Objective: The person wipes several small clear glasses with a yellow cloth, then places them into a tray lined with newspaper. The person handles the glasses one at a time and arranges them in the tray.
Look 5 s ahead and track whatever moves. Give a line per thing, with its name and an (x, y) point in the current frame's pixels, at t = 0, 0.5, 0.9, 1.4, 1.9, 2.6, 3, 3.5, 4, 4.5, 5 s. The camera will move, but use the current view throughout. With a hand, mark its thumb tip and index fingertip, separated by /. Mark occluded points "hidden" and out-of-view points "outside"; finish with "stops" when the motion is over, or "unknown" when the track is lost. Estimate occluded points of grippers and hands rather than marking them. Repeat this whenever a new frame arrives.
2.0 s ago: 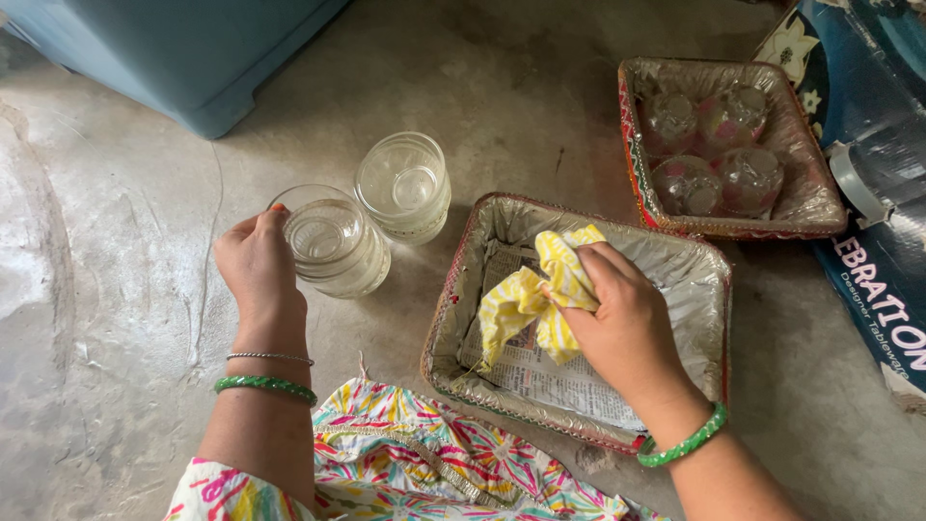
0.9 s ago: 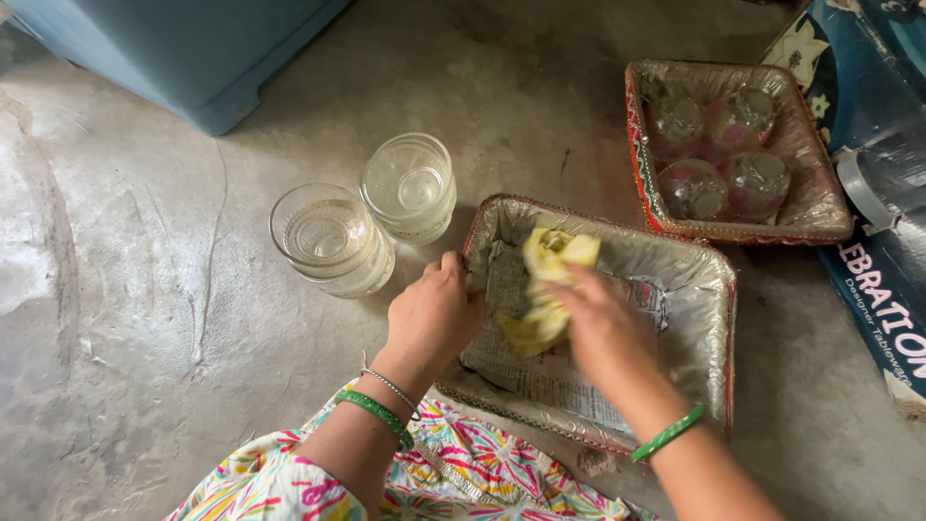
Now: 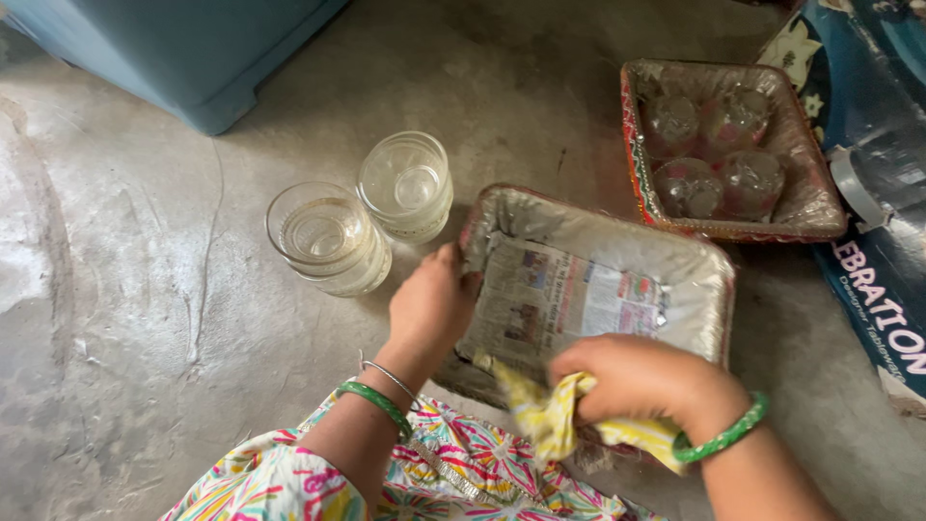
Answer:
yellow patterned cloth: (564, 415) (625, 276) (562, 309) (573, 292) (585, 273) (588, 261) (505, 265) (307, 306) (262, 370) stops
red tray lined with newspaper: (582, 318) (591, 319) (610, 264) (625, 268) (641, 242) (577, 351) (577, 343) stops
small clear glass bowl: (318, 230) (318, 230) (318, 230) (318, 230) (318, 230) (318, 230) (318, 230) (318, 230) (288, 229) (192, 244) (554, 291)
left hand: (476, 275)/(453, 266) (488, 266)/(474, 244) (479, 247)/(461, 218) (457, 258)/(446, 239) (471, 250)/(446, 233) (473, 258)/(448, 267) (504, 242)/(501, 206) (303, 244)/(298, 237) (267, 206)/(310, 206) (188, 212)/(260, 196) (482, 306)/(489, 268)
right hand: (584, 417)/(562, 400) (649, 312)/(648, 288) (595, 302)/(580, 282) (598, 290)/(605, 280) (629, 274)/(612, 231) (644, 260)/(617, 226) (538, 273)/(545, 230) (418, 297)/(413, 267) (334, 267)/(328, 254) (309, 239)/(304, 225) (613, 282)/(601, 273)

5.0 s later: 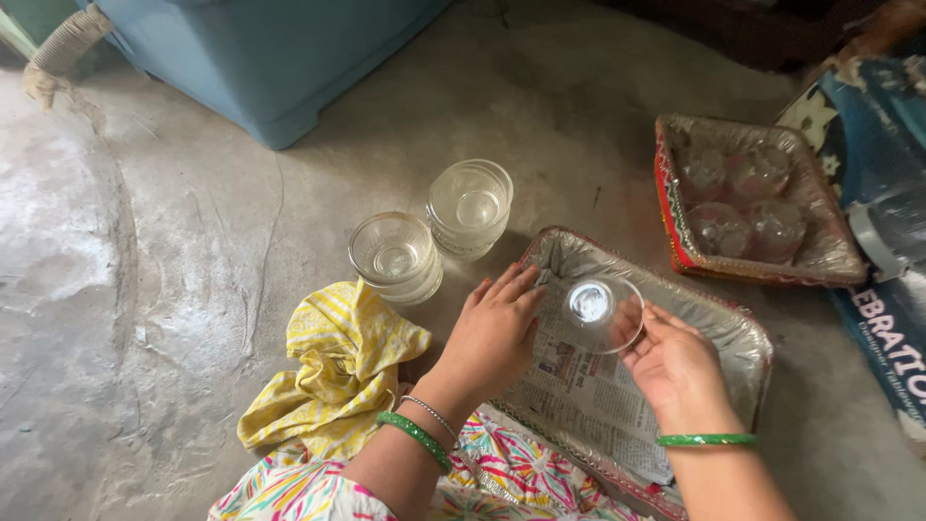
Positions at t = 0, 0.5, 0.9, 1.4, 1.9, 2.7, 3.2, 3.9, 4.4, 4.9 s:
small clear glass bowl: (599, 311) (572, 314) (569, 312) (574, 315) hidden hidden hidden hidden hidden hidden
small clear glass bowl: (470, 200) (470, 200) (470, 200) (490, 191) (611, 293) (573, 310) hidden hidden hidden hidden
small clear glass bowl: hidden hidden hidden hidden (481, 201) (485, 196) (585, 287) (572, 312) stops
small clear glass bowl: hidden hidden hidden hidden hidden hidden (486, 199) (483, 197) (567, 213) (591, 294)
left hand: (536, 317)/(544, 283) (529, 317)/(537, 292) (517, 276)/(525, 252) (490, 228)/(496, 226) (593, 294)/(601, 285) (483, 234)/(487, 228) (571, 278)/(569, 271) (473, 245)/(480, 239) (551, 258)/(550, 243) (569, 290)/(573, 284)
right hand: (649, 309)/(637, 301) (597, 319)/(604, 295) (569, 325)/(578, 292) (589, 306)/(595, 277) (571, 316)/(619, 226) (570, 358)/(573, 281) (553, 327)/(598, 232) (566, 350)/(585, 276) (549, 321)/(609, 238) (564, 324)/(597, 238)

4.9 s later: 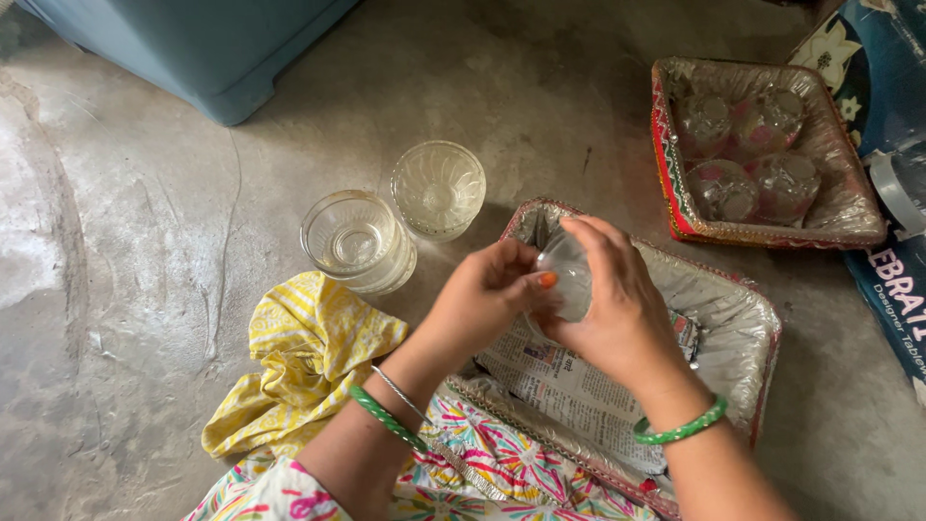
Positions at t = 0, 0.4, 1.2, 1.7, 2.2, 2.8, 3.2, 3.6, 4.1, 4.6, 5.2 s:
small clear glass bowl: (564, 282) (604, 293) (618, 290) (625, 294) (628, 316) hidden hidden hidden hidden (645, 331) (645, 331)
small clear glass bowl: (437, 188) (437, 188) (437, 188) (437, 188) (437, 188) (437, 188) (437, 188) (446, 190) (557, 282) (536, 342) (520, 348)
left hand: (545, 274)/(550, 267) (549, 308)/(543, 303) (545, 326)/(535, 274) (545, 330)/(526, 267) (543, 339)/(544, 341) (549, 354)/(545, 349) (468, 238)/(471, 230) (435, 223)/(451, 221) (531, 258)/(538, 260) (514, 313)/(524, 303) (504, 306)/(504, 294)
right hand: (539, 314)/(568, 217) (589, 333)/(622, 245) (601, 275)/(621, 255) (592, 319)/(649, 251) (603, 345)/(640, 298) (572, 320)/(606, 249) (572, 307)/(601, 239) (578, 301)/(606, 236) (551, 327)/(569, 231) (529, 357)/(553, 310) (496, 356)/(532, 311)

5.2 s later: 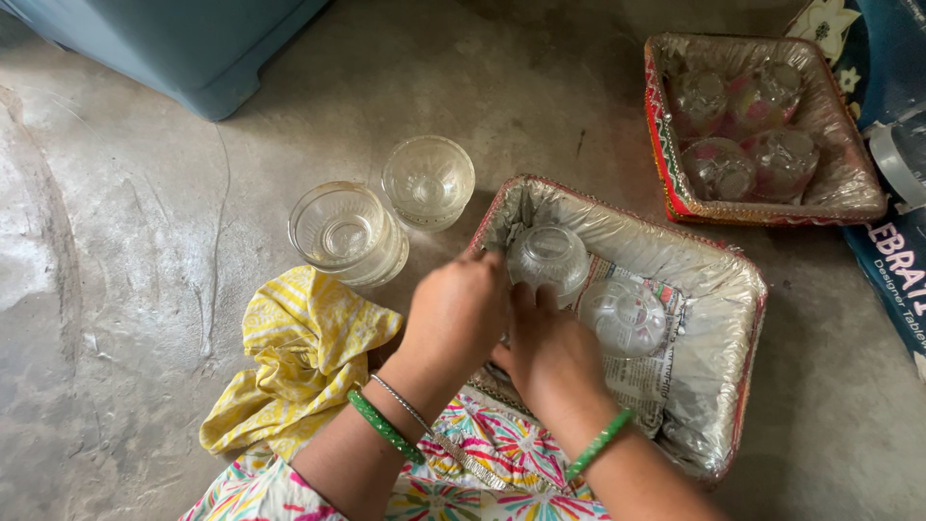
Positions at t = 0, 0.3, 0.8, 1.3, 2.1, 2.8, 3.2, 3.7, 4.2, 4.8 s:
small clear glass bowl: (428, 182) (428, 182) (430, 178) (555, 243) (510, 328) (505, 341) (507, 341) (507, 341) (507, 341) hidden
small clear glass bowl: hidden hidden hidden (426, 181) (426, 181) (426, 181) (426, 181) (427, 187) (539, 250) (507, 332)
left hand: (491, 294)/(491, 281) (437, 231)/(433, 204) (428, 211)/(436, 208) (521, 244)/(530, 238) (517, 283)/(523, 272) (508, 292)/(517, 273) (420, 239)/(420, 236) (420, 219)/(428, 208) (517, 239)/(519, 232) (489, 251)/(485, 243)
right hand: (486, 344)/(520, 298) (500, 350)/(529, 299) (509, 313)/(535, 272) (534, 296)/(575, 177) (499, 375)/(518, 289) (511, 375)/(512, 326) (511, 333)/(516, 284) (507, 323)/(512, 289) (513, 300)/(553, 180) (529, 384)/(498, 279)

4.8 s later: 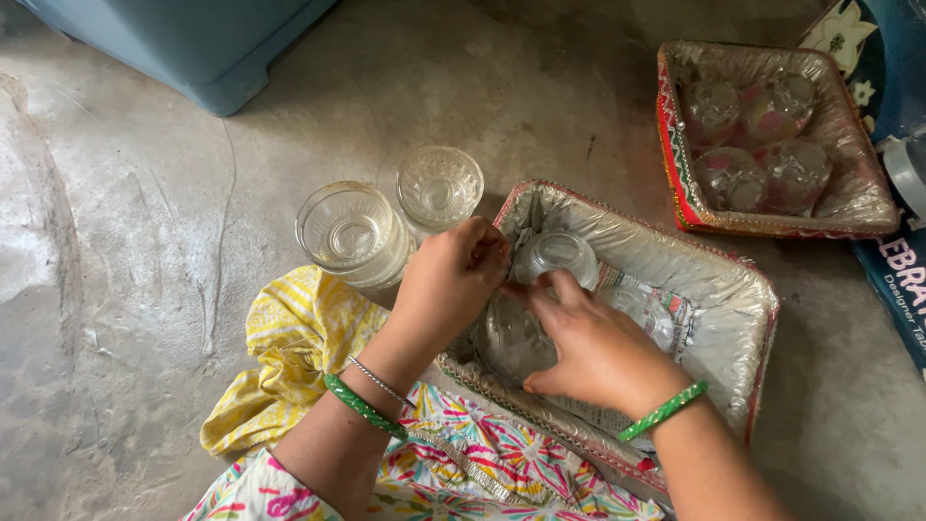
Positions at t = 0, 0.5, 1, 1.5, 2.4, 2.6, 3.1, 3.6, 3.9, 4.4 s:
small clear glass bowl: (349, 229) (349, 229) (458, 252) (566, 274) (620, 324) (620, 324) (620, 324) hidden hidden hidden
small clear glass bowl: hidden hidden hidden (351, 237) (351, 237) (352, 229) (383, 209) (551, 272) (626, 295) (629, 313)
left hand: (501, 253)/(497, 244) (438, 215)/(416, 193) (392, 205)/(386, 209) (535, 256)/(543, 256) (466, 234)/(457, 213) (404, 245)/(394, 240) (429, 216)/(402, 217) (514, 241)/(533, 239) (547, 269)/(553, 242) (538, 260)/(548, 248)
right hand: (538, 388)/(509, 282) (523, 374)/(508, 289) (528, 320)/(528, 261) (550, 322)/(560, 210) (599, 315)/(613, 242) (582, 305)/(587, 235) (571, 295)/(577, 244) (536, 322)/(548, 207) (618, 350)/(615, 242) (631, 367)/(622, 271)

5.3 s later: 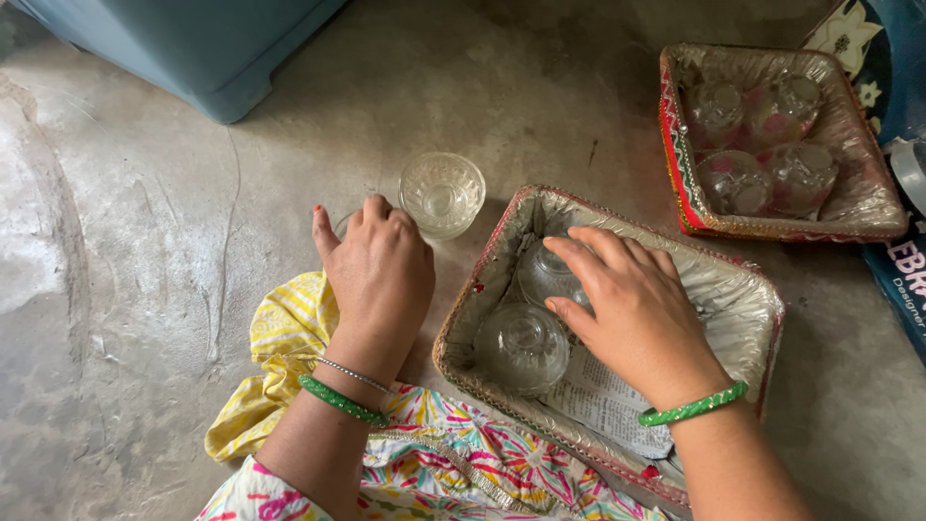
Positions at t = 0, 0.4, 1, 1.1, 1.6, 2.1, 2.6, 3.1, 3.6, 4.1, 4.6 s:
small clear glass bowl: (368, 242) (568, 269) (644, 416) (640, 425) (647, 478) outside stops
left hand: (415, 244)/(404, 236) (528, 247)/(535, 258) (563, 308)/(568, 299) (561, 315)/(568, 304) (521, 301)/(525, 292) (494, 358)/(499, 338) (455, 245)/(458, 204) (468, 284)/(469, 252) (480, 320)/(485, 273) (479, 362)/(476, 323) (400, 316)/(393, 283)
right hand: (553, 306)/(555, 241) (550, 326)/(562, 208) (598, 416)/(624, 343) (593, 414)/(633, 339) (578, 392)/(633, 335) (597, 383)/(612, 317) (619, 297)/(631, 222) (611, 315)/(618, 242) (616, 329)/(626, 262) (625, 380)/(635, 320) (623, 380)/(631, 303)

